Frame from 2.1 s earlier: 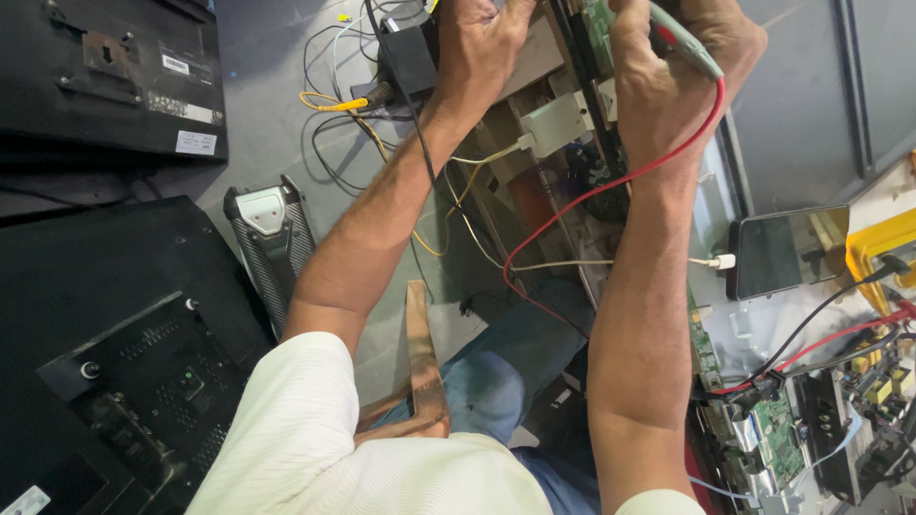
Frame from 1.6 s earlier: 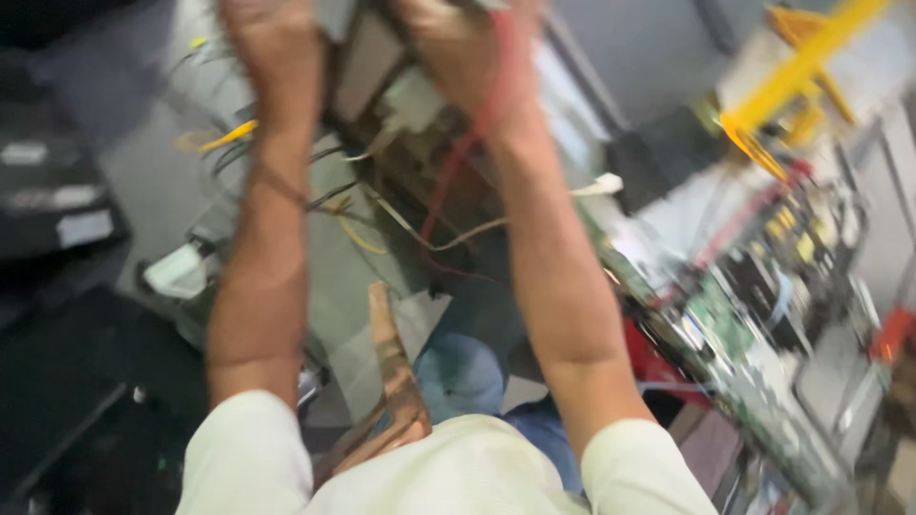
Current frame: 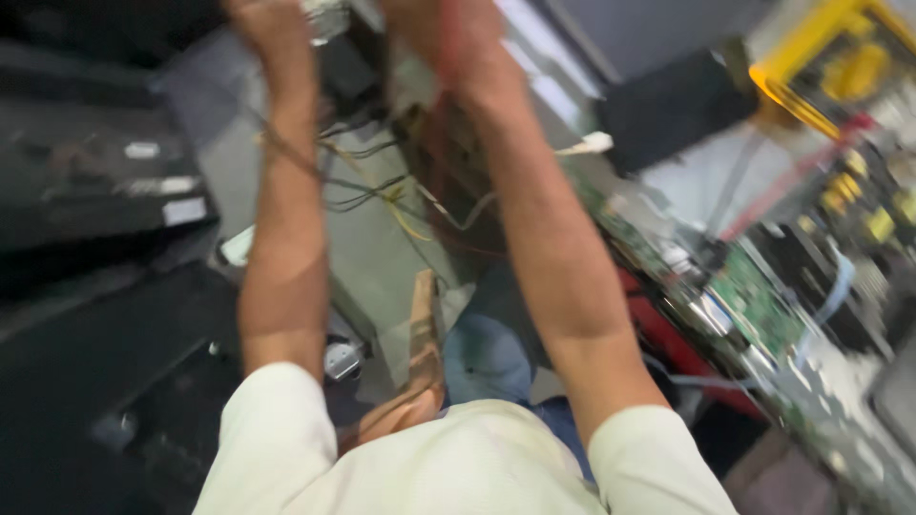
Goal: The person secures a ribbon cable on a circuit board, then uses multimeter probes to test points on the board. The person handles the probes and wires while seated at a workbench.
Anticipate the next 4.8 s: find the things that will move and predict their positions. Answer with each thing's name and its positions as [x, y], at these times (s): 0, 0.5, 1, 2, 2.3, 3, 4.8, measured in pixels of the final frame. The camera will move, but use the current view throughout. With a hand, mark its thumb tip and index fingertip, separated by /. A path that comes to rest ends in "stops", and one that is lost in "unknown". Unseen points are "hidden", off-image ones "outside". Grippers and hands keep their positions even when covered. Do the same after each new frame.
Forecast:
grey multimeter probe with red tip and red lead: hidden hidden [450, 1] [359, 175] [336, 149] [356, 105] [395, 94]
grey multimeter probe with black lead: hidden hidden [382, 75] hidden hidden hidden [394, 145]
black smartphone: [676, 109] [676, 109] [676, 109] [697, 90] [688, 90] [722, 84] hidden

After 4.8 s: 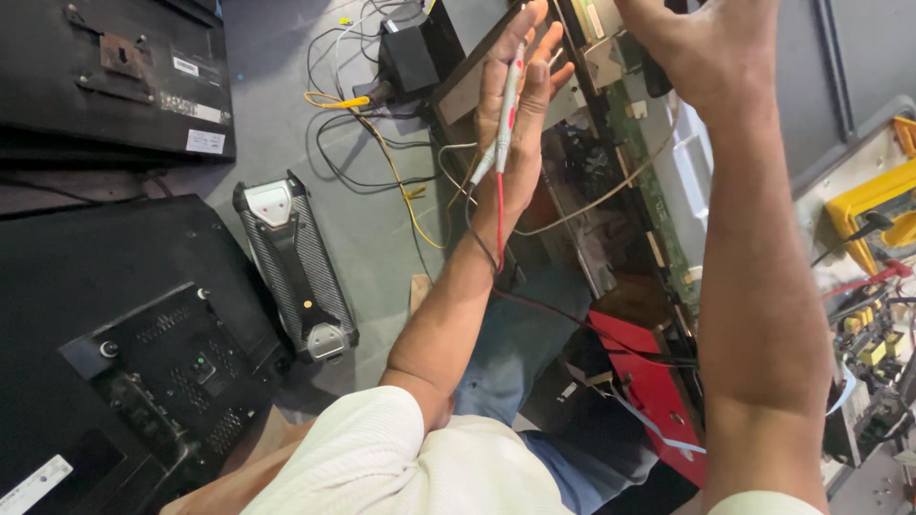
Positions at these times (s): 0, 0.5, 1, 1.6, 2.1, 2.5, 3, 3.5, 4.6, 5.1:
grey multimeter probe with red tip and red lead: [510, 109] [510, 107] [513, 106] [516, 106] [517, 107] [517, 105] [518, 107] [515, 108] [540, 109] [522, 107]
grey multimeter probe with black lead: [490, 154] [488, 156] [490, 155] [493, 155] [495, 156] [494, 156] [494, 156] [494, 155] [520, 149] [502, 154]
left hand: [534, 71]/[532, 22] [536, 71]/[533, 20] [539, 71]/[537, 22] [542, 71]/[540, 19] [544, 76]/[541, 22] [545, 74]/[542, 22] [545, 74]/[543, 21] [545, 74]/[541, 20] [575, 72]/[578, 57] [551, 68]/[548, 30]

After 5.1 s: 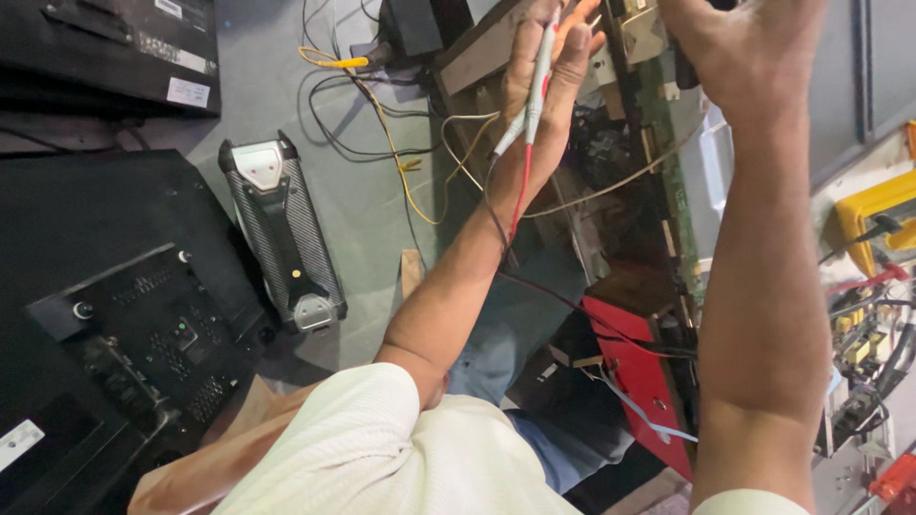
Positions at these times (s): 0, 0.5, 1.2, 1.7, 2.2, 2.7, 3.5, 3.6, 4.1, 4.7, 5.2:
black smartphone: hidden [698, 7] outside outside outside [708, 3] outside outside outside outside outside

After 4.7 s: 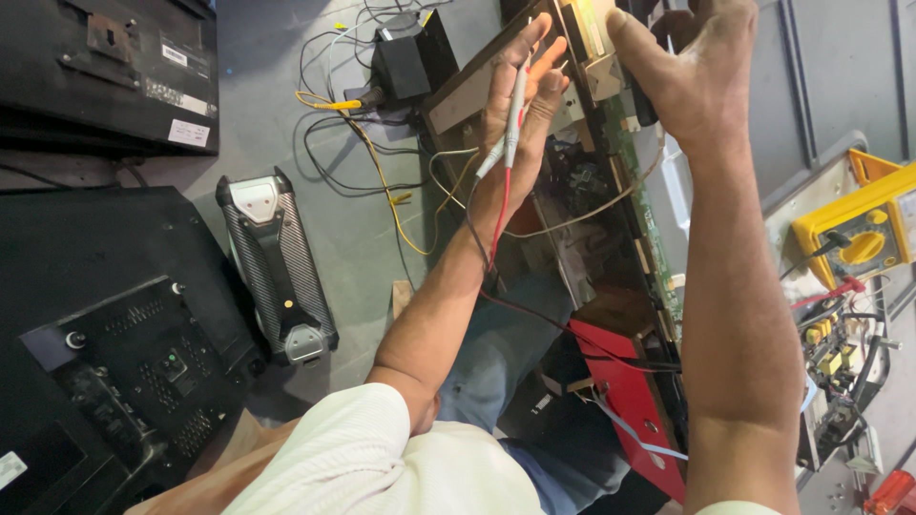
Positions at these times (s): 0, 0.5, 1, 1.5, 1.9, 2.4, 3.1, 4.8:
grey multimeter probe with red tip and red lead: [515, 112] [515, 111] [516, 112] [518, 111] [519, 110] [517, 108] [547, 139] [518, 196]
grey multimeter probe with black lead: [494, 153] [493, 153] [494, 152] [495, 152] [496, 150] [494, 152] [518, 172] [489, 220]
black smartphone: [657, 42] [649, 42] [663, 47] [668, 55] [667, 53] [674, 55] [702, 82] hidden
left hand: [558, 87]/[541, 32] [561, 85]/[540, 31] [557, 88]/[540, 32] [560, 87]/[541, 31] [561, 86]/[541, 31] [559, 88]/[539, 28] [594, 96]/[597, 44] [580, 158]/[581, 140]
right hand: [619, 21]/outside [613, 28]/outside [618, 24]/[650, 2] [632, 36]/outside [632, 45]/outside [633, 52]/[698, 3] [638, 88]/[779, 21] unknown

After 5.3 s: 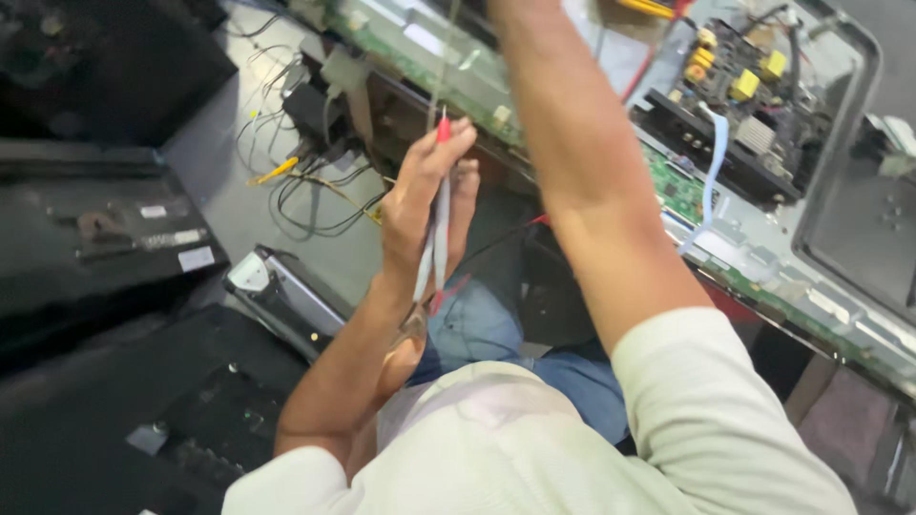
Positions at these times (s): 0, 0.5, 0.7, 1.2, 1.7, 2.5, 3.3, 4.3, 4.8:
grey multimeter probe with red tip and red lead: [442, 200] [489, 202] [592, 269] [805, 315] [799, 257] [763, 245] [713, 182] [702, 165] [700, 169]
grey multimeter probe with black lead: [426, 255] [462, 236] [579, 284] [608, 310] [537, 211] [528, 172] [557, 207] [564, 194] [562, 199]
left hand: [468, 166]/[465, 129] [542, 174]/[529, 114] [646, 254]/[646, 174] [651, 266]/[685, 227] [586, 175]/[575, 124] [578, 124]/[564, 120] [591, 184]/[602, 155] [593, 170]/[604, 153] [591, 174]/[605, 154]

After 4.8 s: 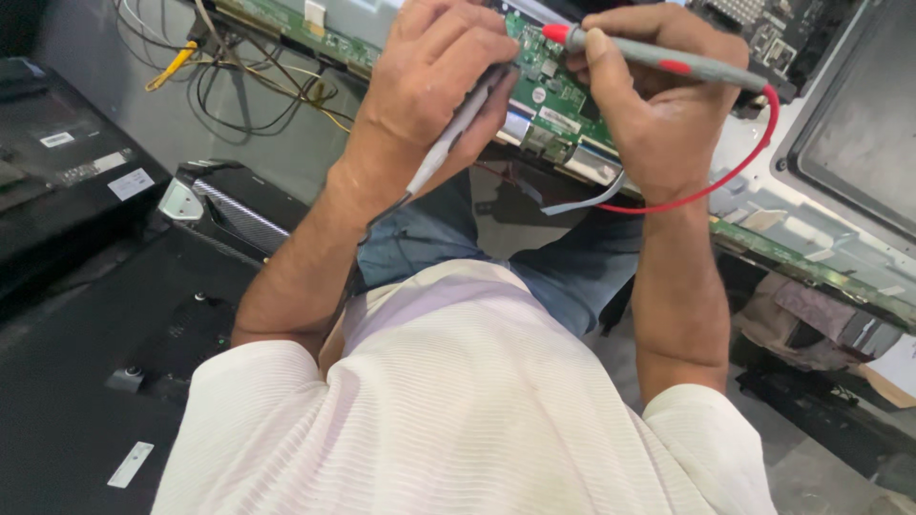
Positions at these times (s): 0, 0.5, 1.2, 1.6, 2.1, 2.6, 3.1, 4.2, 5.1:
grey multimeter probe with red tip and red lead: [655, 57] [653, 68] [649, 68] [644, 68] [641, 72] [642, 72] [652, 72] [647, 75] [642, 76]
grey multimeter probe with black lead: [455, 129] [453, 141] stops
left hand: [499, 81]/[504, 57] [499, 88]/[506, 61] [501, 91]/[506, 63] [500, 93]/[513, 58] [505, 95]/[515, 59] [505, 92]/[511, 58] [508, 94]/[510, 60] stops
right hand: [594, 36]/[591, 27] [591, 43]/[592, 35] [589, 46]/[589, 44] [588, 47]/[587, 46] [587, 48]/[586, 37] [586, 49]/[586, 47] [596, 43]/[591, 43] [591, 45]/[586, 48] [589, 48]/[584, 51]

